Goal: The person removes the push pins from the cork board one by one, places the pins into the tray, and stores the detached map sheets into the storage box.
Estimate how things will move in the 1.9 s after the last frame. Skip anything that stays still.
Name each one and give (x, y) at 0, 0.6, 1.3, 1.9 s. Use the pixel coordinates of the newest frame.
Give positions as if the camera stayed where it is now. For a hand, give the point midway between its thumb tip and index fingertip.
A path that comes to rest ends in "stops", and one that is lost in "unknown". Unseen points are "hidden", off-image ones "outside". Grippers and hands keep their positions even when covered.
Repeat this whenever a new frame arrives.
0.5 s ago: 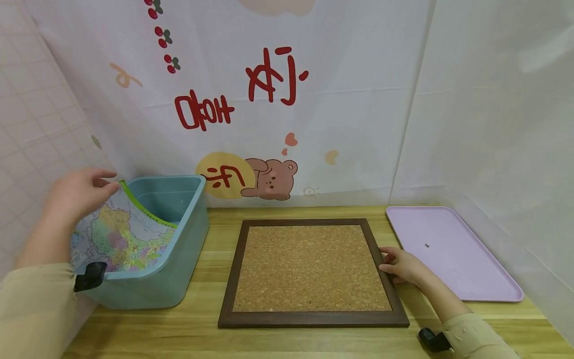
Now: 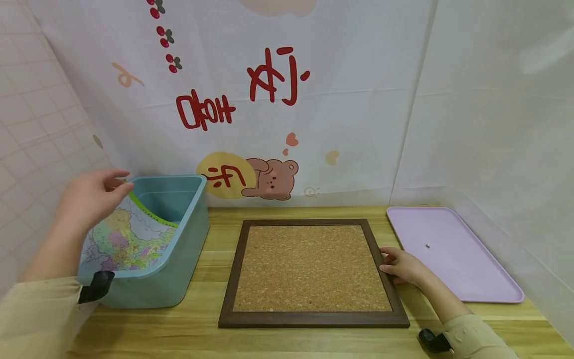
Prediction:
left hand: (128, 180) (150, 185) (177, 194) (198, 200)

